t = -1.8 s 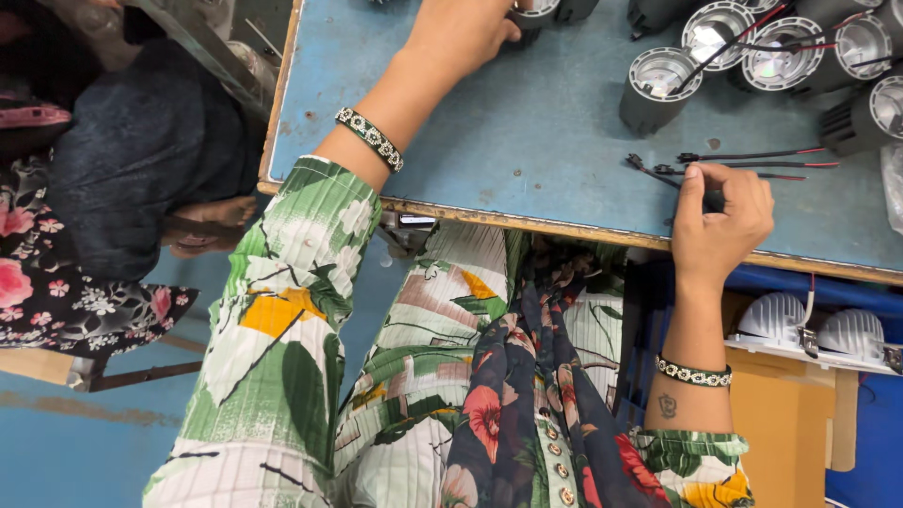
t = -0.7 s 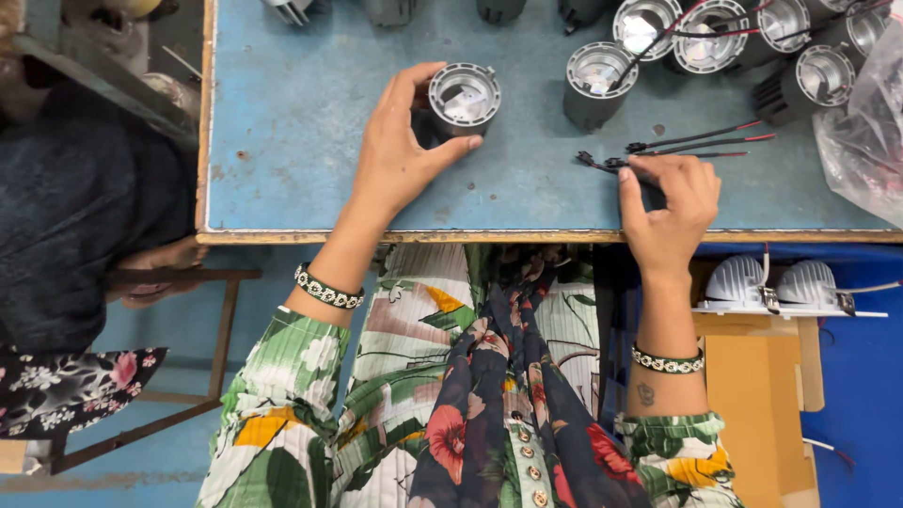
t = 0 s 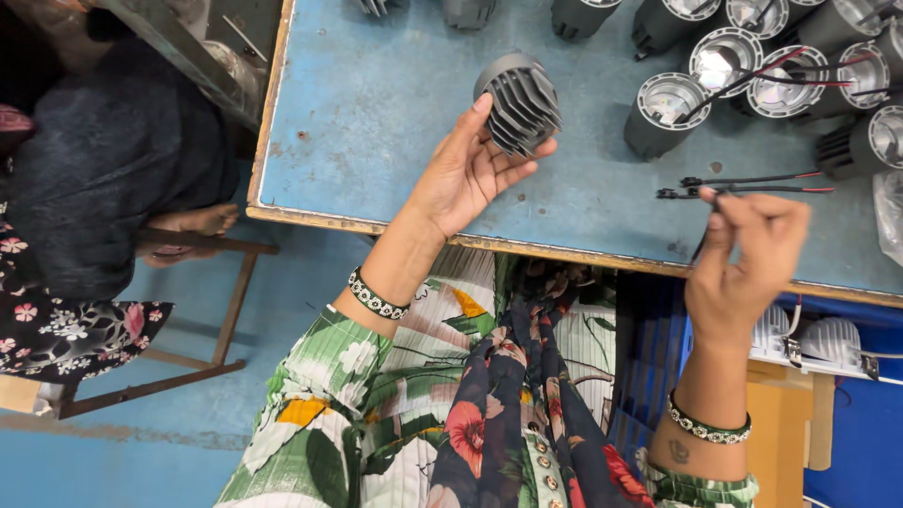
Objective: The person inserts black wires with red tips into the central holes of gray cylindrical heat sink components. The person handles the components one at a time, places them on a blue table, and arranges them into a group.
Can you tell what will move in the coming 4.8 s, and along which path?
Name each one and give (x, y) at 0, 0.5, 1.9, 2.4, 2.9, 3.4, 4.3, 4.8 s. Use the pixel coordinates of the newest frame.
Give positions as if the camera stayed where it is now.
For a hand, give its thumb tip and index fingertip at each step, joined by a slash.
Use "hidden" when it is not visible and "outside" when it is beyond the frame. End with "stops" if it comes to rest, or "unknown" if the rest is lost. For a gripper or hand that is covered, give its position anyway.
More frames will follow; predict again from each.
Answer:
gray cylindrical heat sink: (518, 103) (517, 104) (534, 124) (537, 126) (547, 136) (549, 131) (606, 212) (769, 230)
black wire with red tip: (708, 229) (608, 209) (583, 217) (584, 206) (581, 190) (572, 163) (638, 208) (839, 194)
left hand: (479, 97)/(528, 109) (478, 99)/(527, 110) (494, 122)/(535, 128) (499, 128)/(539, 130) (513, 144)/(544, 124) (538, 149)/(535, 115) (575, 244)/(616, 167) (595, 227)/(614, 155)
right hand: (713, 208)/(713, 199) (631, 233)/(636, 228) (595, 233)/(599, 230) (595, 224)/(600, 219) (591, 207)/(592, 198) (589, 213)/(611, 179) (641, 203)/(658, 210) outside

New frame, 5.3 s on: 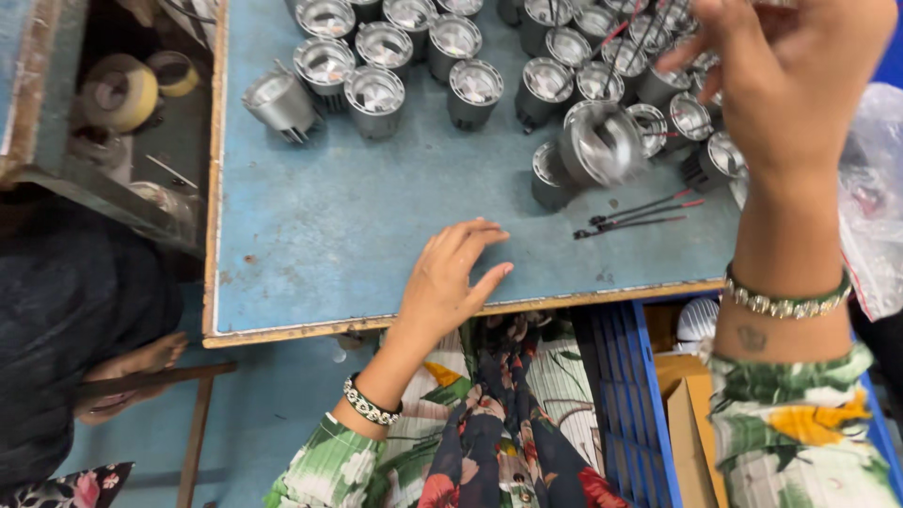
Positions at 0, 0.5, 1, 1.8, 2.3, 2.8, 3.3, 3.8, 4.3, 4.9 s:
gray cylindrical heat sink: (598, 144) (502, 6) hidden hidden hidden hidden hidden hidden hidden hidden
gray cylindrical heat sink: (282, 106) (282, 106) (282, 106) (282, 106) (282, 106) (282, 106) (282, 106) (282, 106) (282, 106) (299, 120)
black wire with red tip: (642, 85) outside hidden hidden hidden hidden hidden hidden hidden hidden
left hand: (508, 268)/(500, 236) (513, 277)/(502, 246) (512, 272)/(504, 245) (363, 353)/(355, 329) (375, 332)/(367, 321) (375, 339)/(371, 326) (369, 326)/(357, 325) (362, 324)/(349, 317) (400, 360)/(403, 340) unknown
right hand: outside/(709, 21) outside (664, 16)/(667, 40) (540, 252)/(539, 255) (533, 253)/(535, 248) stops

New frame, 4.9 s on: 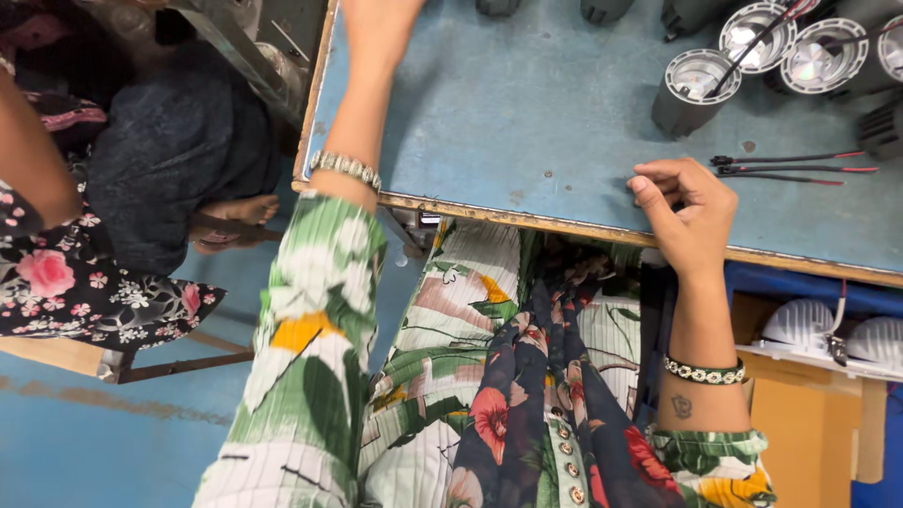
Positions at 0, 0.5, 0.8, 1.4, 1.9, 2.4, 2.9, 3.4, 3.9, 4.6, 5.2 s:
gray cylindrical heat sink: outside outside (514, 41) (551, 135) (558, 141) (528, 114) (525, 101) (526, 102) (543, 111) (549, 109) (550, 108)
black wire with red tip: (797, 168) (797, 168) (797, 168) (797, 168) (797, 168) (738, 167) (751, 168) (811, 183) (736, 209) (604, 197) (552, 185)
black wire with red tip: (787, 158) (787, 158) (787, 158) (787, 158) (787, 158) (787, 158) (733, 164) (774, 174) stops
right hand: (636, 180)/(642, 172) (632, 175)/(636, 169) (629, 181)/(632, 171) (625, 188)/(628, 173) (762, 195)/(764, 178) (761, 195)/(757, 180) (769, 193)/(767, 183) (825, 193)/(819, 175) (759, 219)/(783, 225) (626, 215)/(648, 213) (559, 199)/(572, 203)

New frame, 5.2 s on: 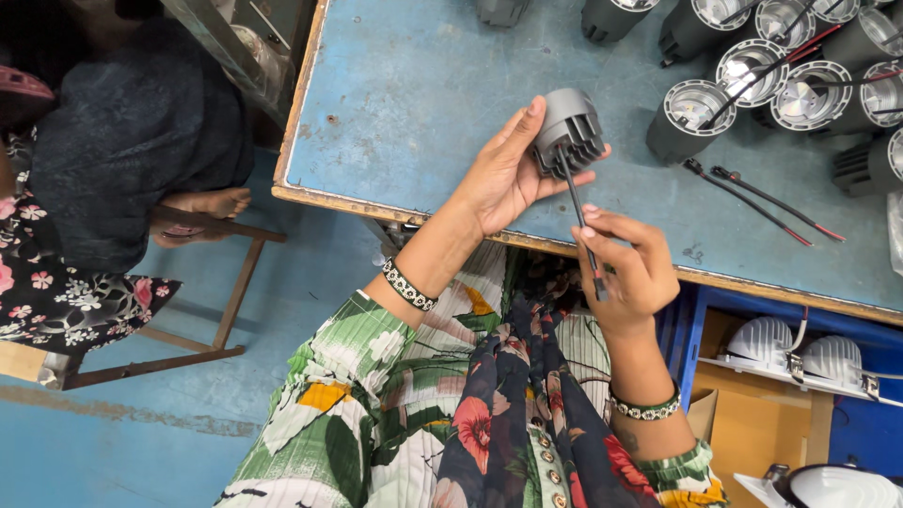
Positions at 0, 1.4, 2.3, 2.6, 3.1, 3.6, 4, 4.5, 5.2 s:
gray cylindrical heat sink: (567, 131) (558, 140) (561, 137) (561, 137) (563, 140) (569, 136) (580, 158) (587, 185) (588, 203)
black wire with red tip: (580, 216) (598, 242) (575, 223) (587, 221) (592, 224) (587, 235) (584, 235) (580, 160) (663, 173)
left hand: (528, 100)/(571, 102) (536, 108)/(565, 113) (532, 112)/(562, 117) (532, 112)/(561, 114) (538, 116)/(558, 124) (549, 123)/(553, 135) (575, 149)/(587, 128) (592, 193)/(582, 178) (595, 223)/(603, 192)
right hand: (572, 223)/(588, 230) (588, 221)/(595, 236) (582, 230)/(579, 238) (580, 225)/(597, 234) (586, 235)/(594, 227) (616, 262)/(588, 241) (579, 261)/(583, 239) (586, 227)/(604, 228) (598, 180)/(614, 174)

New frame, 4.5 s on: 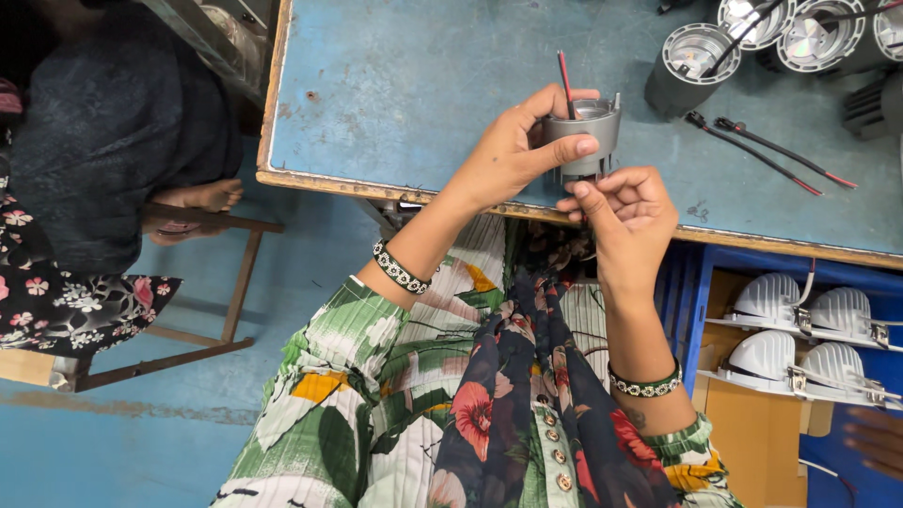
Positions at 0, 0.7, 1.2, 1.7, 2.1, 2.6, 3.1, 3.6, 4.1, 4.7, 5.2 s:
gray cylindrical heat sink: (581, 138) (583, 157) (630, 154) (884, 96) (825, 100) stops
gray cylindrical heat sink: hidden outside outside outside outside outside outside outside (520, 50) (509, 83) (506, 85)
black wire with red tip: (570, 107) (646, 115) (730, 123) outside hidden hidden hidden hidden (864, 64) stops
black wire with red tip: (755, 152) (755, 152) (755, 152) (755, 152) (755, 152) (755, 152) (733, 147) (767, 154) (782, 135) (729, 165) (737, 137)
left hand: (587, 146)/(576, 131) (591, 179)/(598, 144) (600, 194)/(605, 71) (583, 141)/(591, 97) (593, 232)/(589, 215) (588, 221)/(581, 208) (495, 15)/outside outside (473, 35)/(503, 35) (480, 60)/(505, 63) (479, 64)/(502, 66)
right hand: (582, 184)/(602, 183) (591, 128)/(608, 120) (749, 93)/(742, 111) outside (861, 124)/(862, 127) (788, 165)/(794, 149) (750, 178)/(754, 168) (773, 177)/(776, 181) (784, 176)/(784, 168) (738, 195)/(743, 178) (781, 162)/(805, 162)

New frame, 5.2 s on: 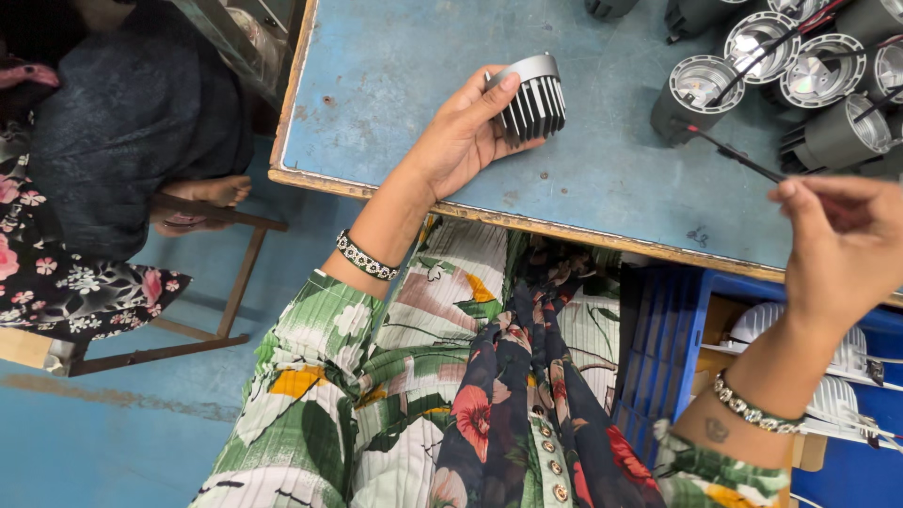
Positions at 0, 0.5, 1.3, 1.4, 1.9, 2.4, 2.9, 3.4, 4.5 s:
gray cylindrical heat sink: (528, 99) (529, 99) (524, 99) (522, 97) (512, 82) (495, 70) (512, 77) (521, 85) (517, 86)
black wire with red tip: (748, 162) (766, 135) (702, 93) (691, 91) (572, 198) (532, 201) (534, 194) (538, 187) (533, 173)
left hand: (505, 76)/(526, 79) (511, 79)/(527, 80) (505, 81)/(521, 77) (503, 80)/(520, 74) (483, 64)/(503, 67) (447, 38)/(516, 57) (472, 49)/(525, 60) (485, 67)/(529, 72) (479, 79)/(517, 65)
right hand: (789, 189)/(813, 190) (772, 138)/(855, 77) (665, 131)/(673, 135) (668, 138)/(669, 139) (575, 250)/(573, 240) (543, 256)/(544, 245) (545, 248)/(544, 238) (547, 231)/(546, 226) (541, 214)/(544, 211)

